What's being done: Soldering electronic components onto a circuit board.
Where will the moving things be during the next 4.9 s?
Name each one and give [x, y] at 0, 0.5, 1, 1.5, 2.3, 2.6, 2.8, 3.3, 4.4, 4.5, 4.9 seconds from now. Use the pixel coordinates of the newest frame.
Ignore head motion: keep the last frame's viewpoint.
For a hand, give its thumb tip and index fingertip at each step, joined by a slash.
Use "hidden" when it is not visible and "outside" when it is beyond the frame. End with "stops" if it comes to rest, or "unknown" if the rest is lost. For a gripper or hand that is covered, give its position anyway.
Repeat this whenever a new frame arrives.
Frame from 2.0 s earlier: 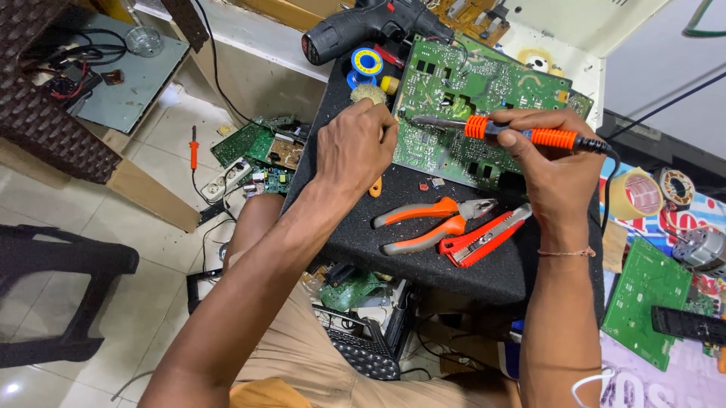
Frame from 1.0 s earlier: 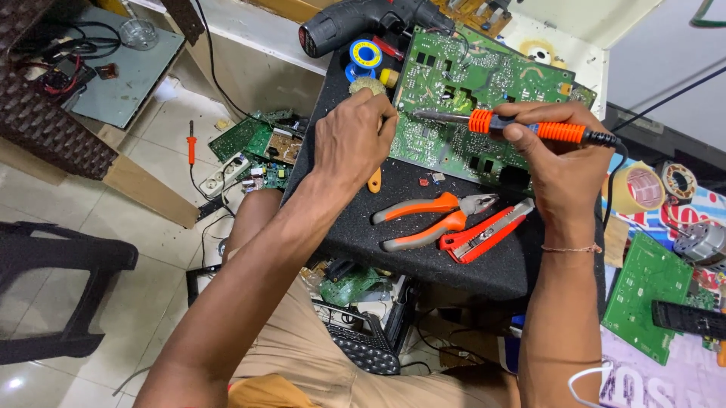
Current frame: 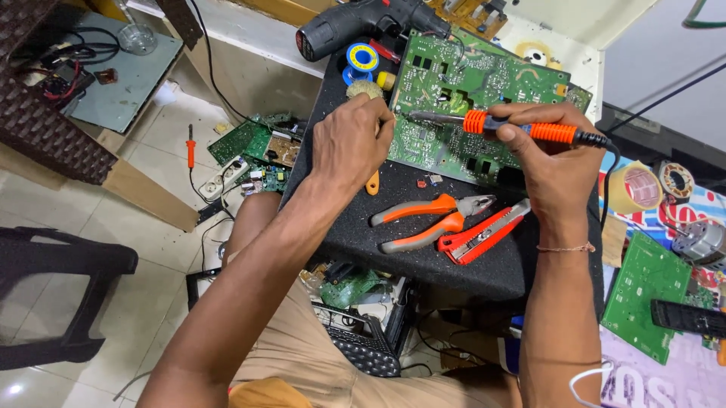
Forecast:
left hand: [387, 122]/[381, 126] [384, 123]/[379, 125] [384, 122]/[380, 125] [385, 122]/[379, 123] [376, 114]/[375, 109] [385, 107]/[383, 101] [385, 108]/[386, 101] [395, 110]/[396, 106] stops
right hand: [497, 132]/[518, 122] [500, 131]/[524, 122] [494, 135]/[515, 125] [497, 130]/[518, 123] [495, 130]/[518, 123] [496, 131]/[516, 125] [494, 130]/[516, 124] [492, 126]/[512, 125] [499, 116]/[519, 115] stops

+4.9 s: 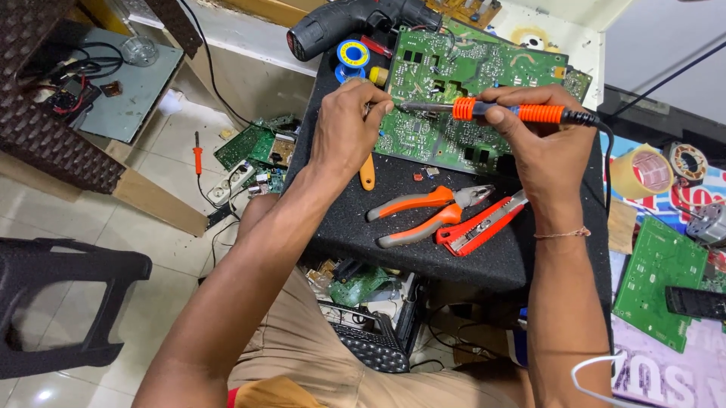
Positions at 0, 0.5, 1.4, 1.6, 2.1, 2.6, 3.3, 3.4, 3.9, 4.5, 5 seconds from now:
right hand: [486, 107]/[506, 103] [488, 123]/[506, 110] [484, 118]/[509, 105] [490, 114]/[522, 100] [488, 113]/[519, 100] [488, 110]/[518, 101] stops

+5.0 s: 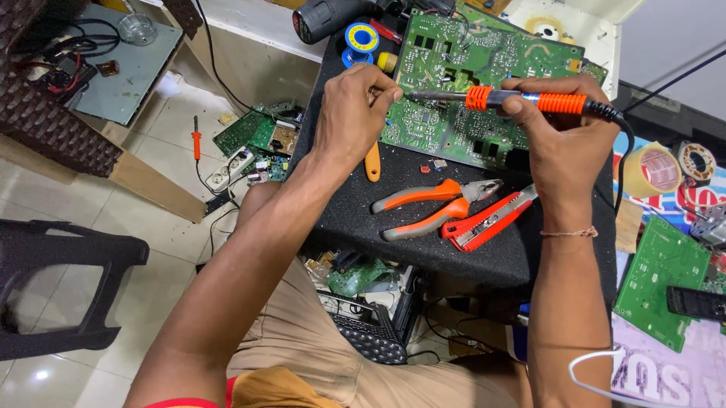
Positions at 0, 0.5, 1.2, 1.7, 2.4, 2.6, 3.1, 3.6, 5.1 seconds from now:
right hand: [499, 100]/[531, 90] [500, 99]/[528, 91] [502, 98]/[529, 91] [502, 100]/[531, 91] [508, 87]/[531, 84] [506, 88]/[526, 87] [512, 87]/[531, 91] stops

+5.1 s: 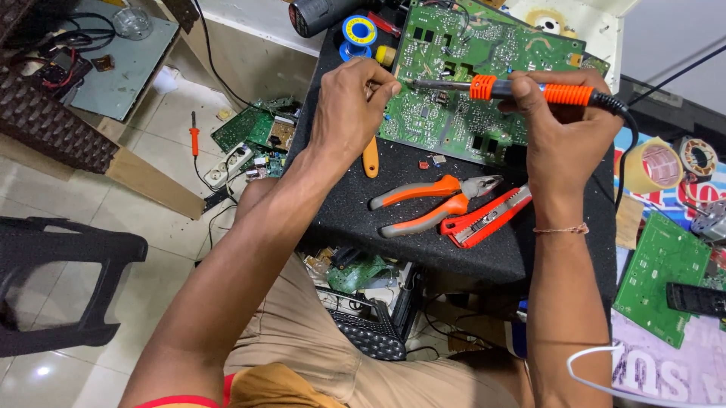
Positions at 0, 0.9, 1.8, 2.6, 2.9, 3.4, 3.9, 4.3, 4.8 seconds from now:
orange and grey soldering iron: [512, 90] [508, 101] [509, 101] [508, 103] [510, 100] [519, 98] [515, 102] [507, 105] [514, 104]
right hand: [514, 77]/[527, 83] [519, 78]/[539, 111] [537, 71]/[525, 113] [534, 74]/[533, 132] [533, 71]/[531, 130] [552, 73]/[545, 117] [547, 73]/[543, 122] [530, 80]/[533, 131] [537, 77]/[543, 122]

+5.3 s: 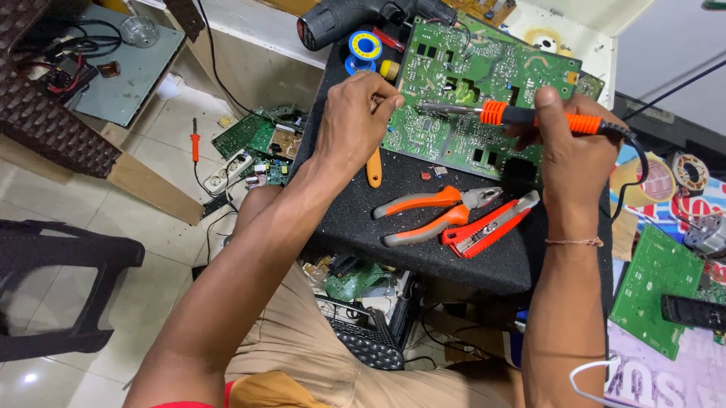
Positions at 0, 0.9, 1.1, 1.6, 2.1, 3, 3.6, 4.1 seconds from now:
right hand: [545, 92]/[552, 135] [535, 95]/[540, 134] [530, 95]/[536, 136] [532, 96]/[537, 139] [539, 97]/[549, 141] [542, 95]/[547, 139] [534, 96]/[537, 136] [532, 97]/[542, 139]

